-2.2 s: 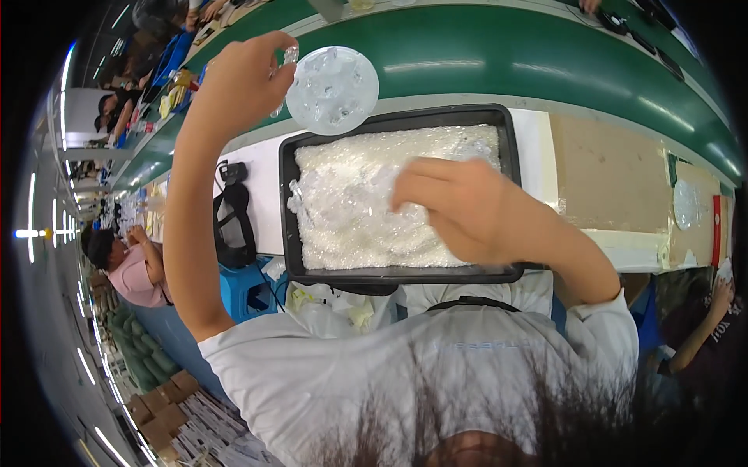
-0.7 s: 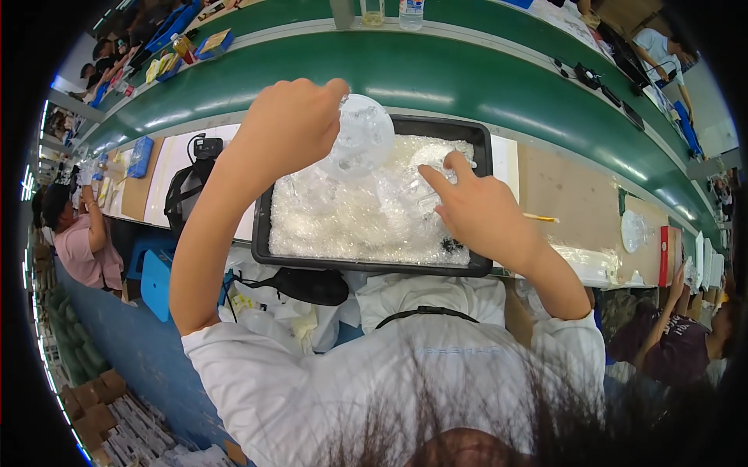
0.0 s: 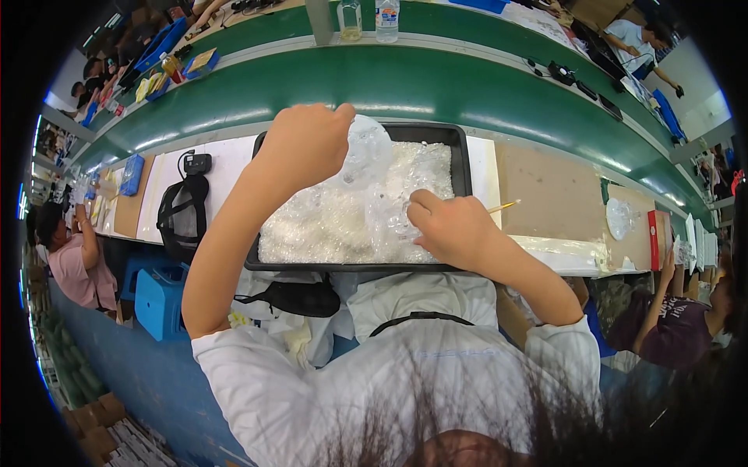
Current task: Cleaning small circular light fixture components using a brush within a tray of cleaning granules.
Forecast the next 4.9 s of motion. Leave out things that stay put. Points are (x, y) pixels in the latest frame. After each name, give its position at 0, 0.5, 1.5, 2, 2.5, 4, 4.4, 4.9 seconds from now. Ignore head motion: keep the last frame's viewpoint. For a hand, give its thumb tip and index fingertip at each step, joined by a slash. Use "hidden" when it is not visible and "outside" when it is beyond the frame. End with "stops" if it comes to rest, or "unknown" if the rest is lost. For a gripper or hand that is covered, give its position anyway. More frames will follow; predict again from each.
clear crystal light fixture with round white base: (361, 152) (356, 149) (352, 159) (364, 171) (368, 175) (378, 173) stops
clear crystal light fixture with round white base: (397, 218) (389, 220) (419, 219) (459, 207) (457, 206) (457, 211) (457, 208) (455, 202)
thin yellow-handled brush: (501, 207) (482, 206) (500, 202) (533, 196) (527, 188) (503, 209) stops
left hand: (336, 136)/(340, 119) (332, 128)/(336, 113) (328, 134)/(333, 120) (350, 145)/(353, 133) (344, 145)/(347, 131) (337, 145)/(338, 125) (346, 145)/(348, 128) (359, 143)/(349, 146)
right hand: (425, 240)/(422, 217) (426, 243)/(433, 244) (447, 246)/(458, 248) (486, 227)/(496, 238) (484, 220)/(495, 232) (477, 229)/(500, 213) (475, 227)/(497, 212) (473, 222)/(495, 209)

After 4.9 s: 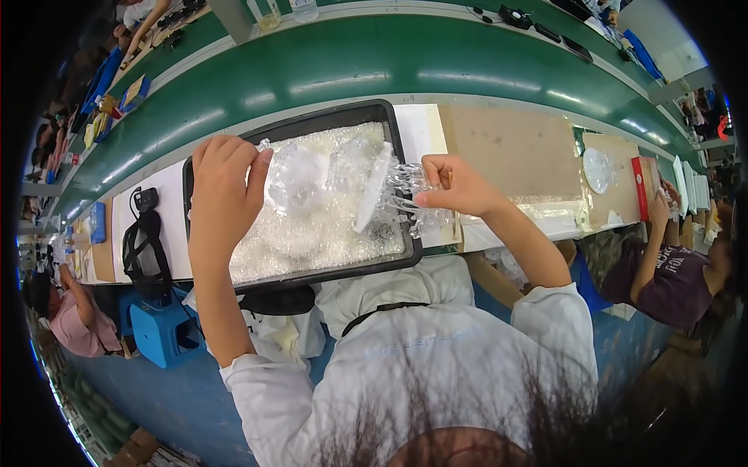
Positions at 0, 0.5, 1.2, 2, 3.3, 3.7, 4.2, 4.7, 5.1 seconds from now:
clear crystal light fixture with round white base: (294, 180) (299, 175) (297, 193) (298, 197) (289, 195) (290, 206) (309, 225) (300, 213) (311, 226)
clear crystal light fixture with round white base: (389, 189) (392, 200) (474, 142) (455, 149) stops
thin yellow-handled brush: (456, 181) (456, 180) hidden hidden hidden (335, 219) (341, 225) (347, 230) (351, 230)
left hand: (264, 153)/(255, 158) (268, 157)/(264, 150) (263, 178)/(269, 161) (271, 182)/(276, 168) (266, 180)/(257, 173) (268, 196)/(263, 189) (283, 204)/(283, 202) (290, 186)/(280, 171) (304, 198)/(298, 201)
right hand: (418, 205)/(443, 185) (424, 210)/(446, 186) (477, 142)/(498, 137) (378, 215)/(365, 205) (365, 223)/(342, 213) (361, 225)/(337, 215) (356, 234)/(330, 226) (367, 228)/(342, 219) (375, 226)/(350, 213)

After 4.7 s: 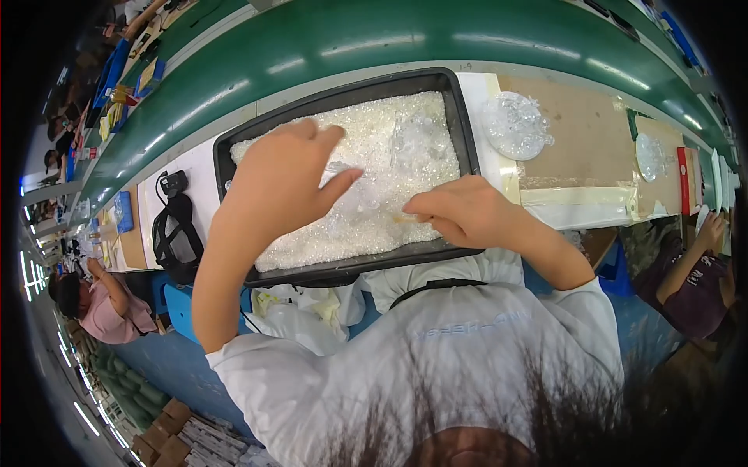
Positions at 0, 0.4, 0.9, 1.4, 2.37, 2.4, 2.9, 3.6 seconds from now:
clear crystal light fixture with round white base: (354, 196) (366, 208) (366, 195) (370, 214) (367, 217) (366, 213) (350, 188) (342, 154)
thin yellow-handled brush: (409, 216) (413, 215) (419, 215) (424, 214) (412, 241) (411, 239) (395, 206) (408, 224)
left hand: (342, 166)/(328, 150) (358, 178)/(350, 180) (367, 195)/(352, 164) (355, 221)/(365, 181) (343, 233)/(349, 213) (342, 231)/(347, 210) (331, 228)/(343, 203) (306, 169)/(292, 167)
right hand: (429, 213)/(406, 205) (437, 210)/(413, 198) (419, 216)/(398, 205) (434, 217)/(418, 200) (426, 240)/(405, 229) (423, 241)/(401, 231) (422, 234)/(397, 212) (454, 238)/(431, 227)

